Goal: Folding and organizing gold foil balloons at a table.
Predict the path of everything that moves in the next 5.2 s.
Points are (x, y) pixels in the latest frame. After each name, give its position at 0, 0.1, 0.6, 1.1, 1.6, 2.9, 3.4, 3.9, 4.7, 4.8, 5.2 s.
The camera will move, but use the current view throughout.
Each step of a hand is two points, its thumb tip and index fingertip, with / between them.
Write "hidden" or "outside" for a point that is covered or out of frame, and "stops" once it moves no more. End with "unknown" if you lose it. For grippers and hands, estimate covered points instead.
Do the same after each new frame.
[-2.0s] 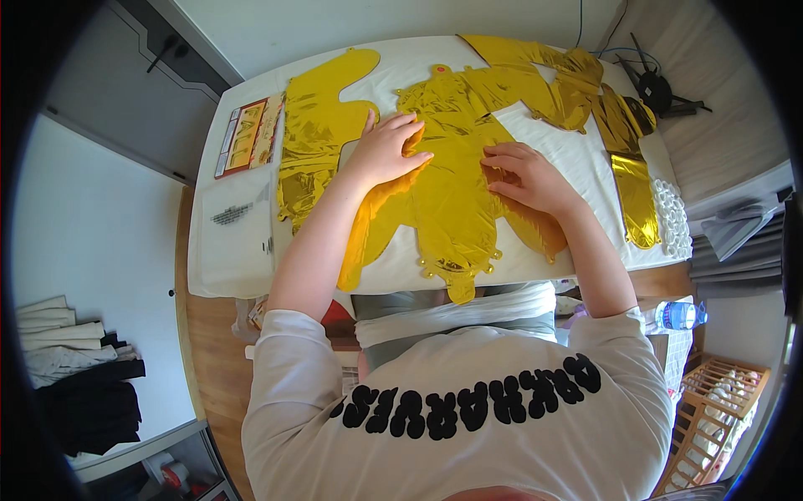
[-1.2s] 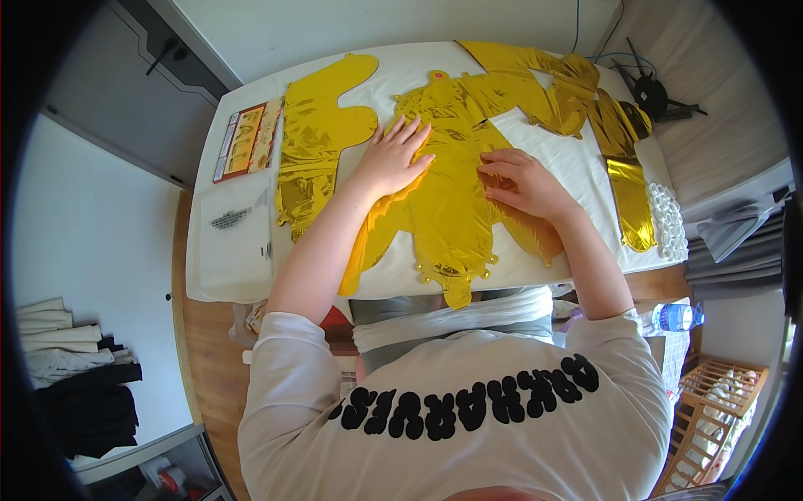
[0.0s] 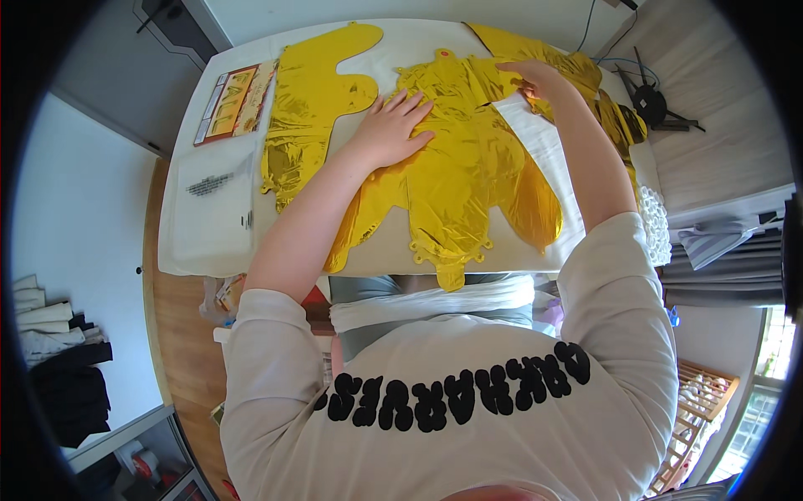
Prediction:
right hand: (501, 66)/(511, 74) (503, 67)/(510, 72) (478, 40)/(475, 47) (474, 68)/(469, 61) (457, 77)/(452, 70) (455, 74)/(455, 67) (452, 80)/(455, 60) (446, 84)/(453, 57) (547, 191)/(553, 185) (549, 189)/(548, 188) (511, 165)/(486, 164)

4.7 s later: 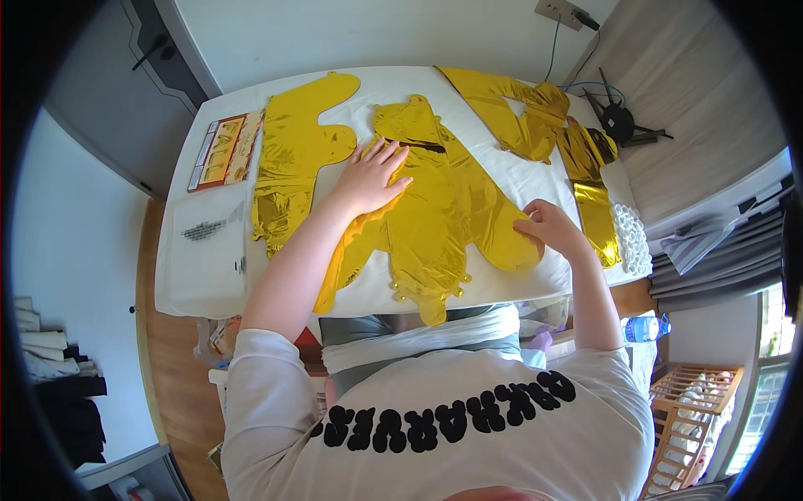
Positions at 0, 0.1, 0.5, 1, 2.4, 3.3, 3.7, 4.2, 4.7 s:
gold foil letter balloon with several arms: (427, 200) (427, 200) (422, 199) (420, 200) (420, 205) (411, 203) (401, 201) (401, 202) (394, 203)
right hand: (517, 223)/(524, 216) (519, 220)/(519, 219) (478, 203)/(455, 204) (446, 196)/(439, 176) (419, 180)/(429, 148) unknown

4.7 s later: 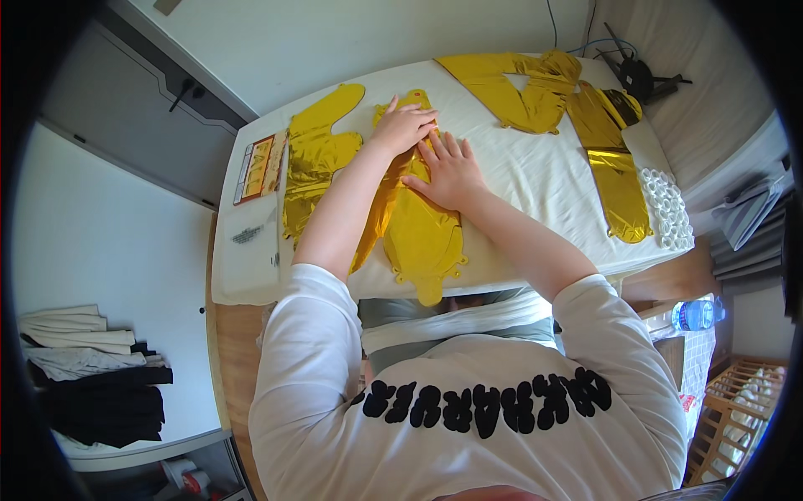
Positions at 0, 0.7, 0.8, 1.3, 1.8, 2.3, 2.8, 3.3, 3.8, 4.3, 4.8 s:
left hand: (431, 125)/(438, 111) (426, 103)/(412, 75) (418, 124)/(415, 95) (399, 193)/(391, 162) (401, 193)/(393, 162) (437, 223)/(442, 212) (450, 241)/(461, 220) (436, 173)/(449, 167) (439, 126)/(443, 113) (391, 143)/(392, 123) (408, 267)/(406, 254)

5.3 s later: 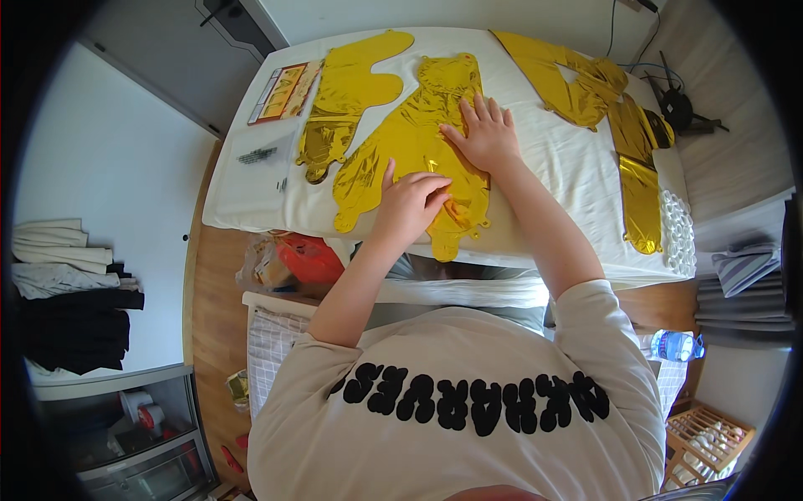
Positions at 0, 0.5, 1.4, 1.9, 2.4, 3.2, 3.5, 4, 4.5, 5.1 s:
left hand: (447, 195)/(447, 183) (453, 214)/(438, 176) (455, 217)/(437, 161) (457, 216)/(434, 141) (340, 213)/(327, 204) (356, 222)/(350, 238) (365, 210)/(342, 210) (368, 207)/(341, 182) (384, 181)/(350, 141) (438, 135)/(444, 117)

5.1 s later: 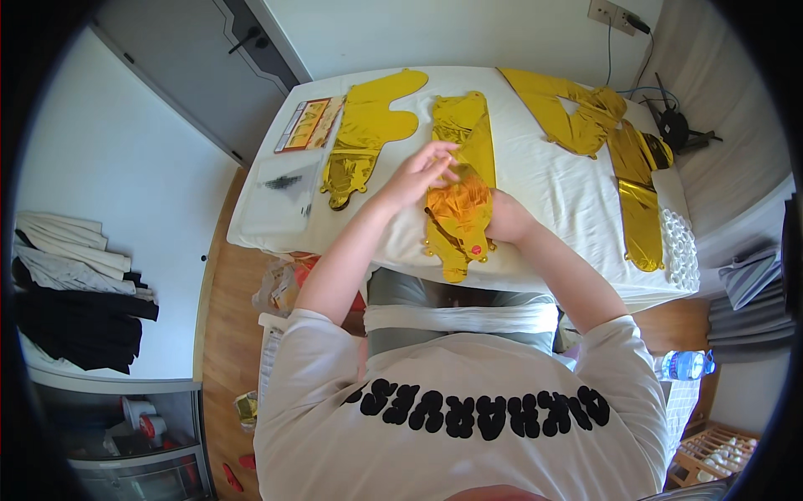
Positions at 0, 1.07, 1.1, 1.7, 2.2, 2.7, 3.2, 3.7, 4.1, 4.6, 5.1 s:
left hand: (449, 168)/(454, 151) (456, 181)/(461, 156) (456, 180)/(462, 155) (462, 202)/(468, 161) (459, 186)/(470, 161) (456, 185)/(471, 160) (442, 157)/(450, 133) (433, 152)/(436, 137) (433, 156)/(437, 132) (436, 187)/(439, 128) (441, 189)/(444, 128)
right hand: (464, 226)/(453, 206) (497, 181)/(492, 167) (496, 182)/(490, 169) (501, 179)/(491, 167) (452, 220)/(441, 211) (448, 221)/(433, 211) (447, 222)/(434, 216) (446, 222)/(433, 216) (447, 224)/(432, 217) stops

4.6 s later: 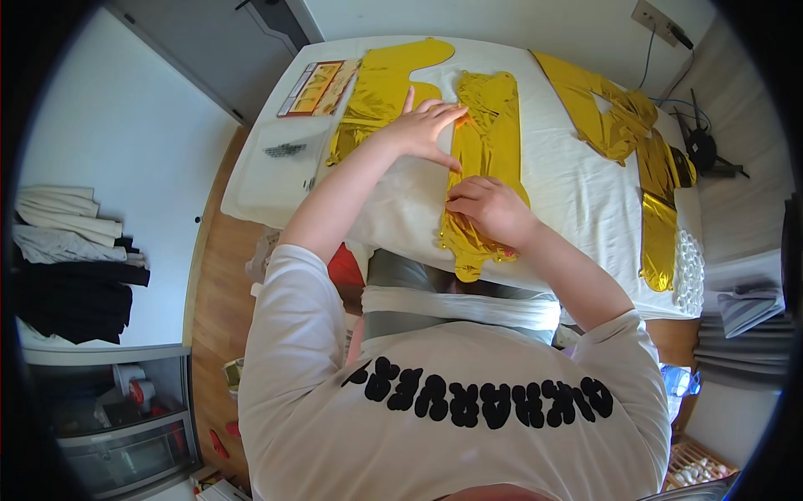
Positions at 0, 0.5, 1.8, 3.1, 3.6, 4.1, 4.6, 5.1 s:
left hand: (455, 170)/(464, 106) (460, 173)/(469, 107) (461, 161)/(464, 104) (483, 202)/(500, 148) (486, 199)/(499, 151) (482, 213)/(502, 156) stops

